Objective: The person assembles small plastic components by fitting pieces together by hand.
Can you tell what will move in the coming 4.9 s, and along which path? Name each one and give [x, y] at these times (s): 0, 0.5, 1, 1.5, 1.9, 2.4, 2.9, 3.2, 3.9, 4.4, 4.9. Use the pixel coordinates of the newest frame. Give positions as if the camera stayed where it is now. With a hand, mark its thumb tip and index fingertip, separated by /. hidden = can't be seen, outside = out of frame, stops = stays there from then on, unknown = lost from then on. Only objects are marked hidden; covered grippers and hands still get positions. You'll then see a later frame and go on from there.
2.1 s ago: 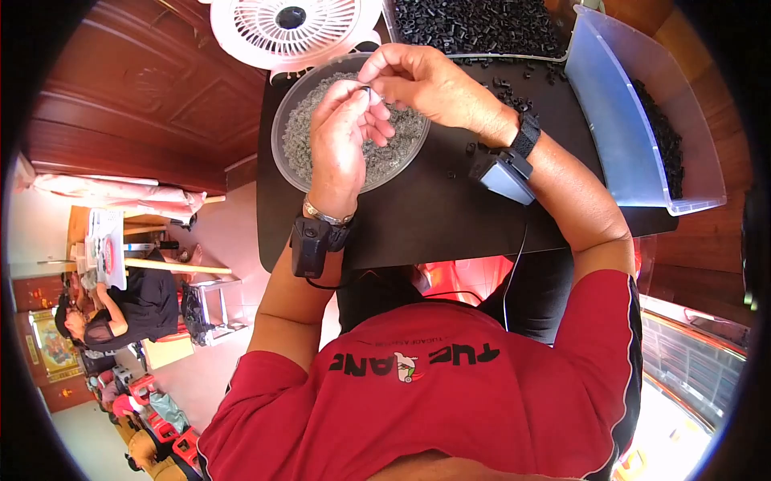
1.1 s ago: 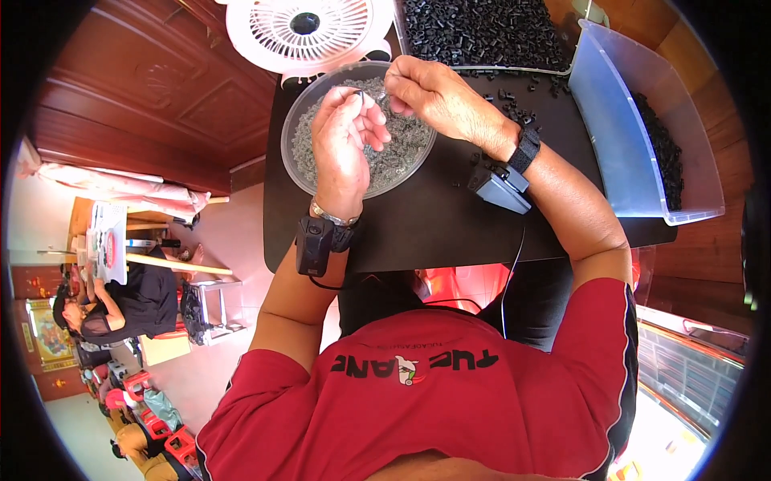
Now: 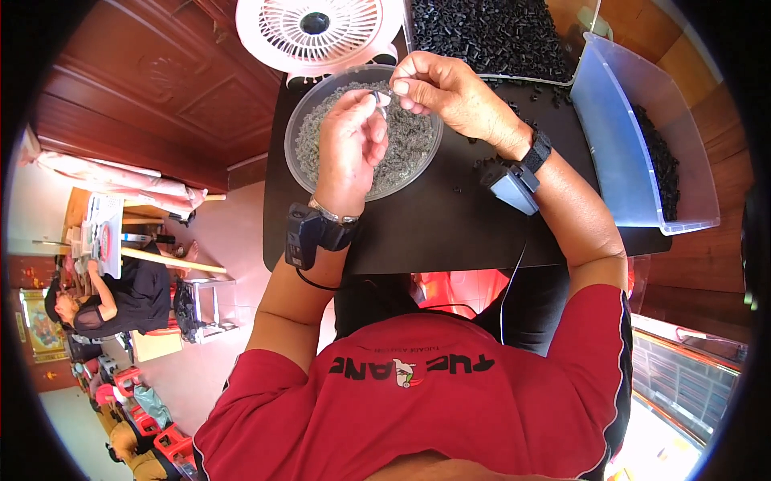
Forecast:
small black plastic clip piece: [373, 94] [392, 101] [386, 107] [385, 104] [390, 107] [411, 110] [408, 108] [418, 112] [421, 120] [424, 124] hidden
left hand: [364, 96]/[378, 100] [393, 104]/[399, 113] [381, 104]/[395, 113] [378, 106]/[393, 113] [382, 108]/[396, 113] [407, 112]/[419, 120] [407, 111]/[416, 116] [416, 116]/[417, 117] [423, 123]/[417, 120] [427, 126]/[426, 125] [398, 112]/[411, 104]
right hand: [396, 86]/[395, 91] [398, 98]/[403, 105] [426, 86]/[436, 86] [530, 97]/[538, 92] [523, 91]/[528, 88] [412, 100]/[406, 97] [421, 100]/[409, 93] [426, 108]/[418, 99] [431, 112]/[428, 102] [432, 113]/[428, 106] [406, 125]/[397, 109]

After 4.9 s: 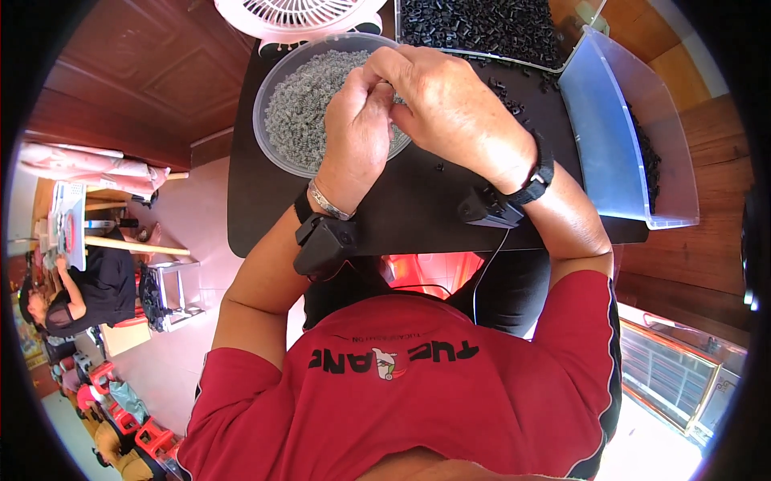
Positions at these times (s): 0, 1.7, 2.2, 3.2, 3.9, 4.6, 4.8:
left hand: [381, 83]/[396, 75] [364, 75]/[389, 102] [367, 78]/[386, 98] [369, 78]/[390, 83] [366, 82]/[385, 89] [363, 80]/[387, 105] [369, 81]/[392, 101]
right hand: [391, 97]/[384, 79] [378, 111]/[373, 93] [378, 108]/[371, 90] [386, 86]/[380, 55] [390, 87]/[384, 57] [380, 107]/[370, 79] [383, 105]/[377, 76]

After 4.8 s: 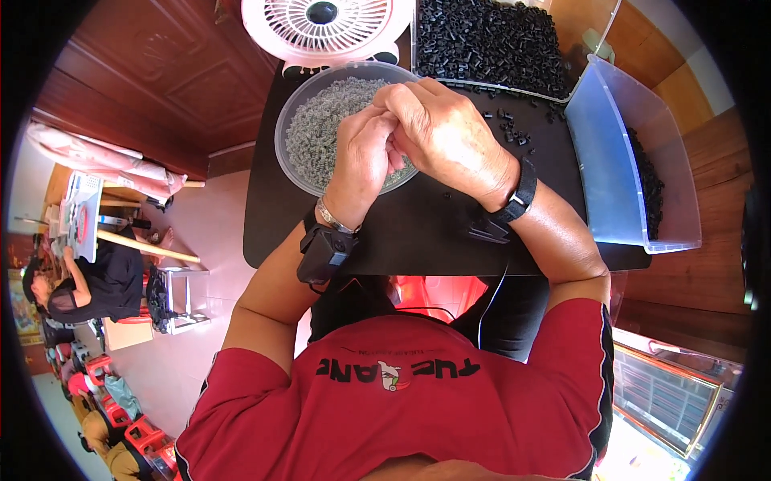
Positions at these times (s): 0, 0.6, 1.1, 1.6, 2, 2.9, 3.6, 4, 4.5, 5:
small black plastic clip piece: [399, 108] [404, 111] [409, 108] [412, 109] [421, 120] hidden hidden hidden hidden [383, 103]
left hand: [386, 109]/[406, 129] [393, 105]/[410, 123] [400, 110]/[417, 120] [408, 112]/[414, 119] [417, 121]/[420, 124] [398, 113]/[410, 108] [388, 109]/[402, 124] [386, 107]/[404, 124] [379, 107]/[400, 128] [374, 107]/[399, 117]
right hand: [397, 133]/[393, 106] [418, 111]/[401, 99] [418, 102]/[404, 94] [426, 111]/[417, 99] [432, 122]/[427, 109] [406, 128]/[403, 111] [394, 139]/[395, 126] [395, 137]/[394, 118] [391, 140]/[391, 113] [394, 133]/[402, 107]

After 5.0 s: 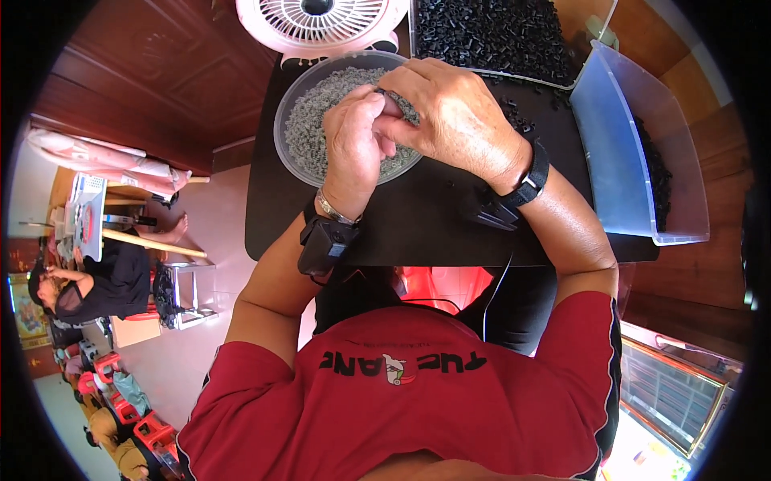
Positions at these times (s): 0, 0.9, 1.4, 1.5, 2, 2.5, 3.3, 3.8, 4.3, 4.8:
small black plastic clip piece: [379, 91] [386, 101] [381, 103] [381, 102] [382, 99] [380, 91] [392, 94] [389, 95] [410, 104] [409, 106]
left hand: [371, 96]/[397, 105] [373, 107]/[397, 127] [370, 109]/[391, 124] [370, 107]/[392, 120] [373, 107]/[404, 133] [372, 98]/[391, 102] [391, 95]/[404, 109] [389, 94]/[396, 110] [407, 103]/[410, 120] [409, 107]/[409, 121]
right hand: [391, 121]/[398, 94] [394, 117]/[406, 96] [386, 119]/[400, 102] [387, 118]/[401, 102] [393, 113]/[409, 101] [396, 108]/[410, 94] [400, 85]/[394, 84] [410, 93]/[406, 87] [418, 98]/[409, 93] [424, 107]/[416, 98]

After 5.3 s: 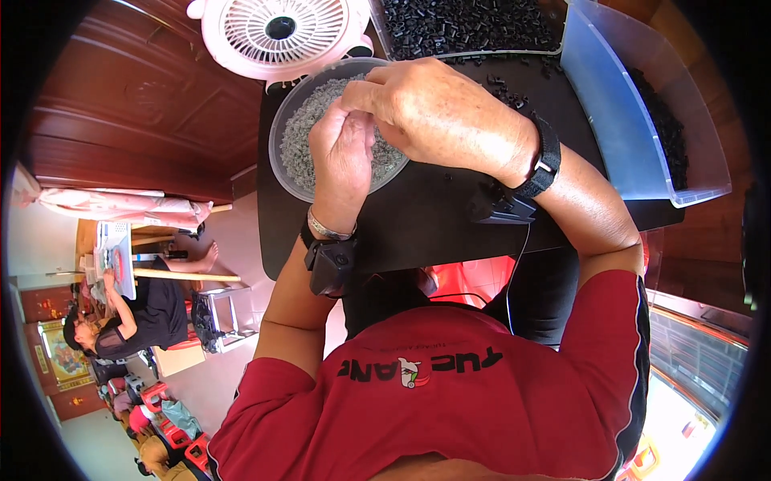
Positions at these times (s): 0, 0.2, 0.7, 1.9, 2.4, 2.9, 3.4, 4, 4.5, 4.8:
small black plastic clip piece: [382, 107] [380, 106] [376, 103] [385, 105] [388, 110] [389, 111] [396, 115] [408, 123] [396, 118] hidden
left hand: [361, 103]/[377, 97] [357, 103]/[375, 104] [370, 104]/[391, 114] [378, 106]/[394, 117] [385, 113]/[395, 123] [391, 117]/[392, 119] [390, 120]/[396, 126] [403, 128]/[401, 134] [395, 120]/[397, 115] [380, 108]/[388, 102]
right hand: [376, 123]/[369, 107] [374, 121]/[367, 105] [389, 93]/[371, 91] [399, 98]/[384, 93] [399, 105]/[394, 99] [400, 105]/[392, 100] [409, 114]/[390, 102] [420, 123]/[409, 115] [406, 110]/[404, 103] [389, 118]/[382, 107]

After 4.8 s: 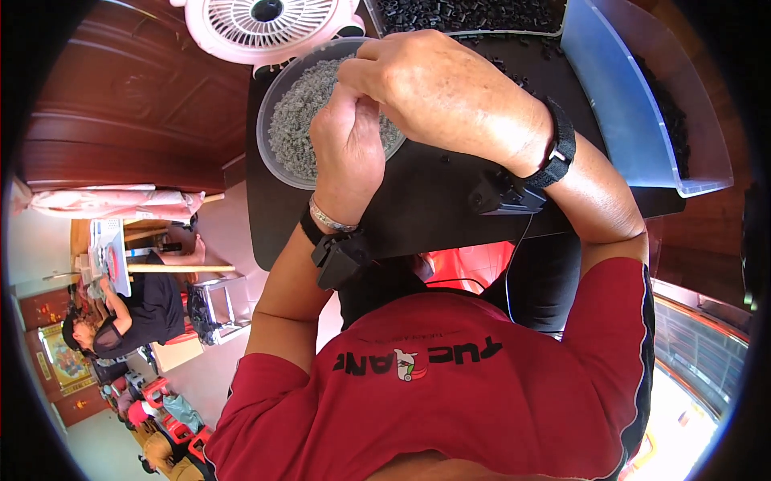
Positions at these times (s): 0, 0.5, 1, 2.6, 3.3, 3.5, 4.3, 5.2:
left hand: [371, 87]/[380, 81] [352, 81]/[377, 84] [353, 85]/[382, 91] [351, 88]/[377, 107] [349, 93]/[373, 109] [355, 90]/[379, 109] [358, 98]/[376, 115] [362, 90]/[379, 116]
right hand: [381, 97]/[373, 85] [372, 107]/[357, 82] [372, 116]/[353, 89] [375, 98]/[381, 80] [370, 106]/[379, 89] [373, 106]/[377, 88] [377, 107]/[379, 86] [380, 105]/[387, 83]

